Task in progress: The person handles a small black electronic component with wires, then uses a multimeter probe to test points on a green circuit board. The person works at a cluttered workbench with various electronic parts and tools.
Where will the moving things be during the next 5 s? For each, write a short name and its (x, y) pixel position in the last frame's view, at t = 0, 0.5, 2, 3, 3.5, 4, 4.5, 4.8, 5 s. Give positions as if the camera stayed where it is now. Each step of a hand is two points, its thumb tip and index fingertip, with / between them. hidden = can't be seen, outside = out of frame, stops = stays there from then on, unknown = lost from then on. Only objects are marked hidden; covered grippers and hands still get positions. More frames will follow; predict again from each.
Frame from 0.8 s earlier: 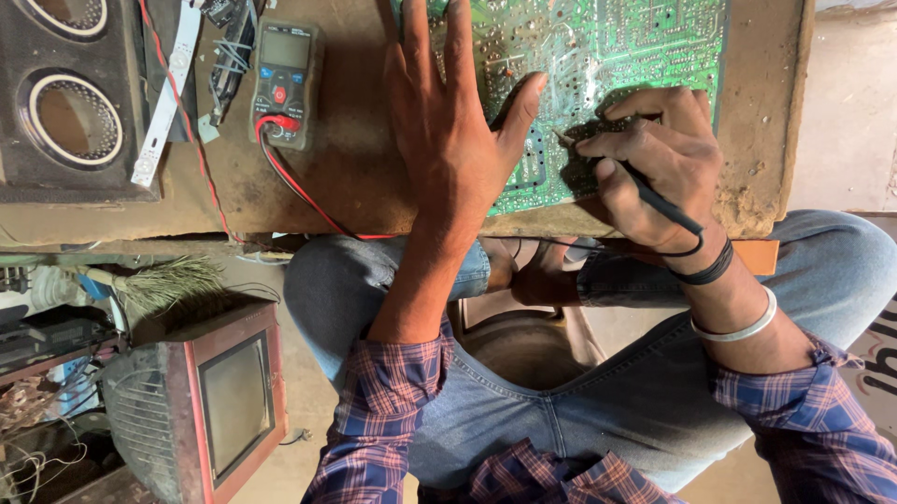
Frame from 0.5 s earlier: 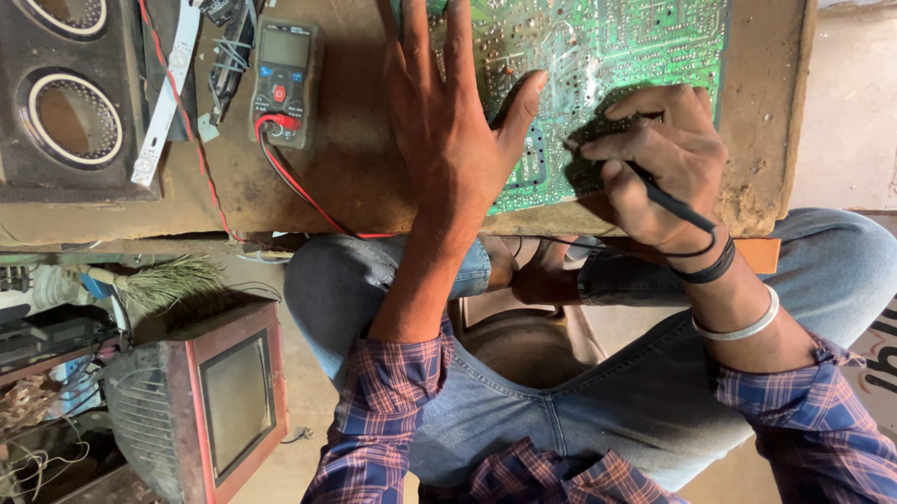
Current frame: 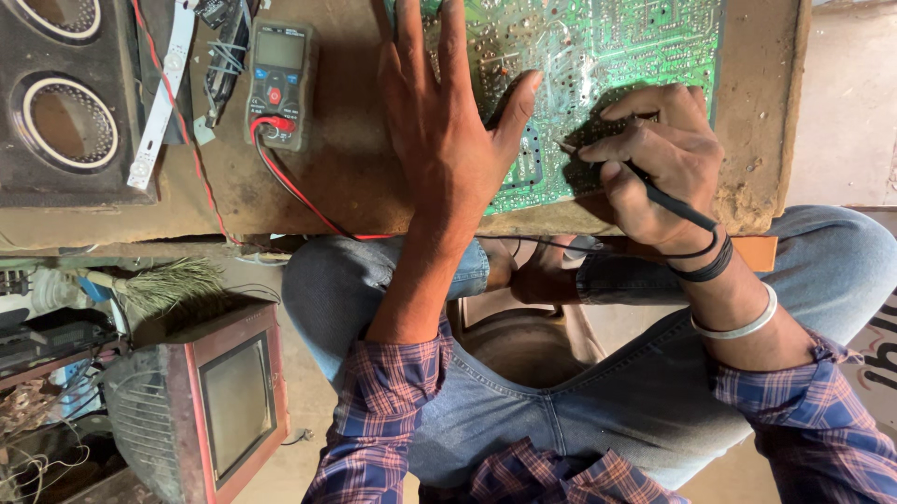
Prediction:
left hand: (537, 73)/(449, 2) (537, 74)/(448, 5) (545, 69)/outside (536, 74)/(447, 0) stops

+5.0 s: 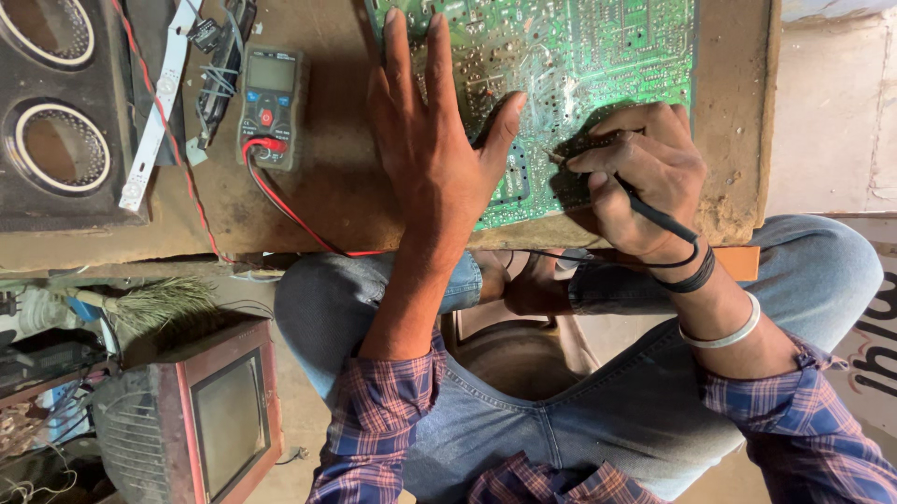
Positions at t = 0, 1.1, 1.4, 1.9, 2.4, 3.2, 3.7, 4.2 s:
right hand: (593, 175)/(583, 163) (592, 177)/(582, 164) (591, 179)/(578, 165) (596, 183)/(580, 169) (588, 188)/(574, 173) (589, 191)/(576, 175) (591, 191)/(577, 175) (596, 200)/(580, 186)

